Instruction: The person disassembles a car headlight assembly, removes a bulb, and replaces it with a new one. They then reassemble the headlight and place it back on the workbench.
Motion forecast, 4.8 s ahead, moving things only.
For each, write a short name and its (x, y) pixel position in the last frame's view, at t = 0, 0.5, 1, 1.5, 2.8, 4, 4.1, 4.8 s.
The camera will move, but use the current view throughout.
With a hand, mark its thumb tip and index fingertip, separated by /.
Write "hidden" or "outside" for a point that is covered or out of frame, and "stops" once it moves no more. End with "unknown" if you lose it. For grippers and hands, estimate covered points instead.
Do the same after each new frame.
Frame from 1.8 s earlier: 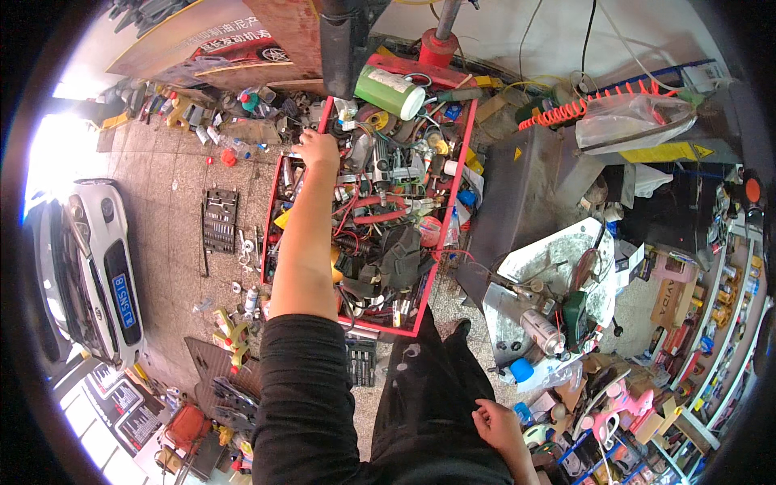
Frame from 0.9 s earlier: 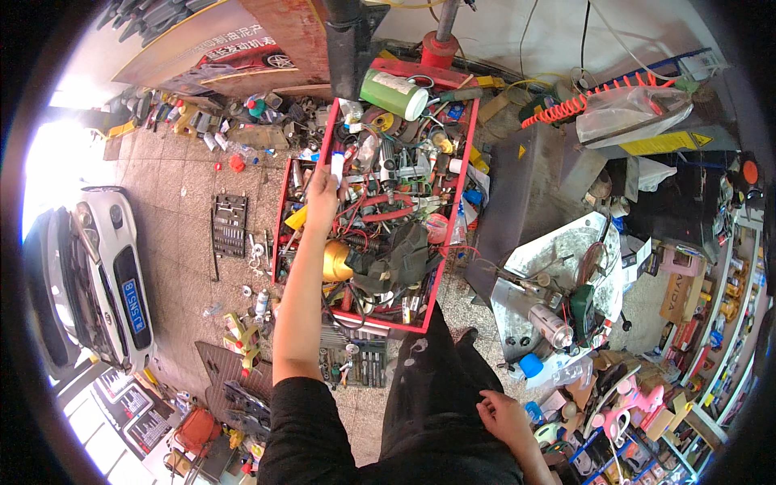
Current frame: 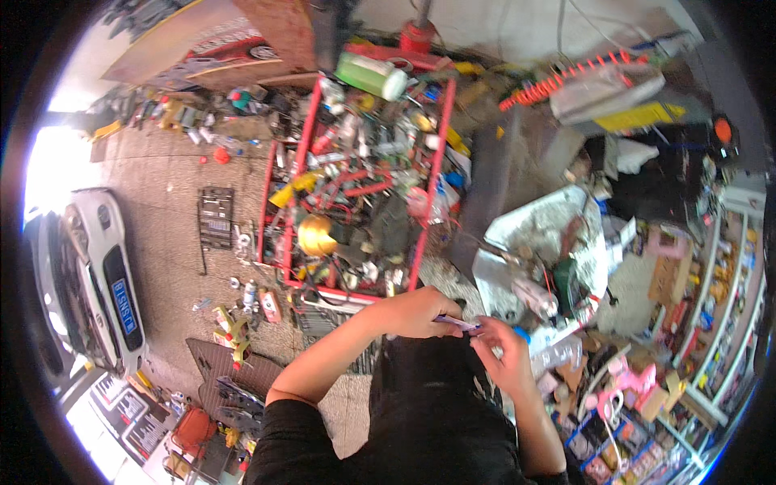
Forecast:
blue and white glue tube: (458, 323) (488, 328) (487, 362) (498, 343) (490, 329) (402, 274) stops
small white and red glue bottle: hidden hidden hidden hidden (309, 144) (393, 292) (394, 290) (398, 286)
left hand: (455, 332)/(454, 323) (482, 336)/(483, 323) (478, 369)/(492, 360) (490, 343)/(499, 333) (312, 149)/(310, 148) (405, 294)/(413, 301) stops
right hand: (479, 341)/(487, 322) (497, 347)/(494, 348) (500, 362)/(494, 359) (510, 350)/(506, 353) (492, 344)/(483, 341) (420, 319)/(416, 315) (425, 324)/(421, 323) (449, 321)/(447, 318)

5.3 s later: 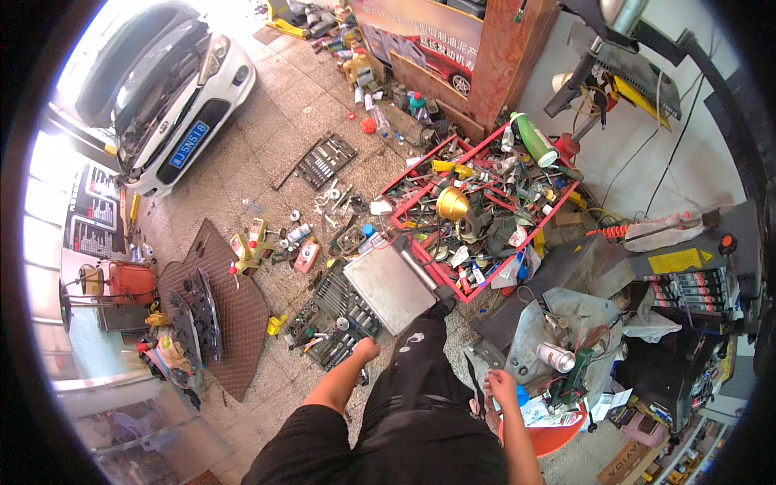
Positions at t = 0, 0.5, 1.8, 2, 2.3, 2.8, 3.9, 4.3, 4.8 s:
left hand: (377, 348)/(375, 349) (349, 419)/(343, 418) (309, 459)/(312, 459) (276, 439)/(280, 439) (267, 433)/(270, 433) (268, 413)/(273, 413) (224, 234)/(228, 241) (206, 111)/(207, 115) (236, 89)/(237, 94)
right hand: (488, 376)/(487, 373) (464, 409)/(463, 408) (402, 374)/(405, 375) (379, 383)/(384, 381) (367, 376)/(371, 376) (331, 317)/(338, 316) (326, 135)/(330, 139) (303, 119)/(306, 124) (319, 45)/(321, 47)

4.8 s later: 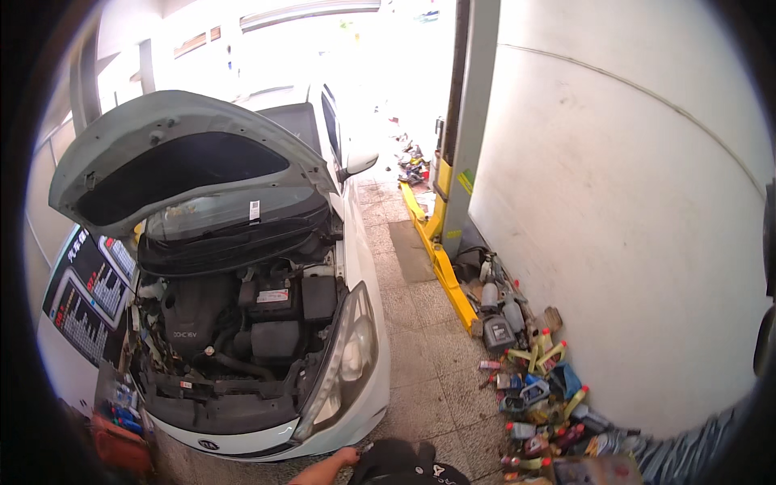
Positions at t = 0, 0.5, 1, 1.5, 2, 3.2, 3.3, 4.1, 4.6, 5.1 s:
left hand: (361, 458)/(356, 456) (370, 392)/(367, 396) (407, 233)/(405, 237) (402, 204)/(399, 207) (381, 170)/(380, 173) (350, 149)/(349, 152) (350, 137)/(348, 140) (354, 132)/(354, 135) (331, 115)/(330, 118) (324, 122)/(325, 124)
right hand: (521, 475)/(522, 477) (468, 312)/(470, 313) (485, 263)/(490, 266) (413, 184)/(414, 187) (425, 174)/(427, 177) (396, 132)/(398, 134) (404, 132)/(405, 134) (372, 118)/(372, 119) (362, 114)/(362, 115) (335, 111)/(336, 112)

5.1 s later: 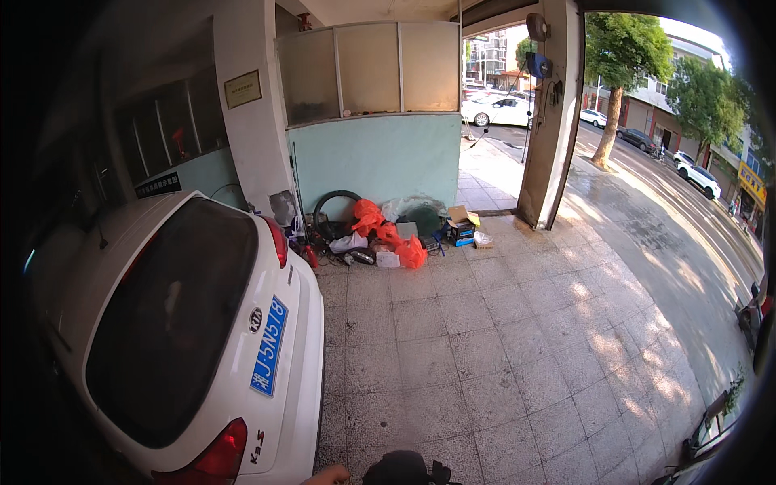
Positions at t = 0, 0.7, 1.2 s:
left hand: (349, 474)/(346, 476) (402, 376)/(399, 381) (419, 323)/(418, 328)
right hand: (524, 482)/(523, 484) (540, 372)/(540, 376) (534, 314)/(535, 317)

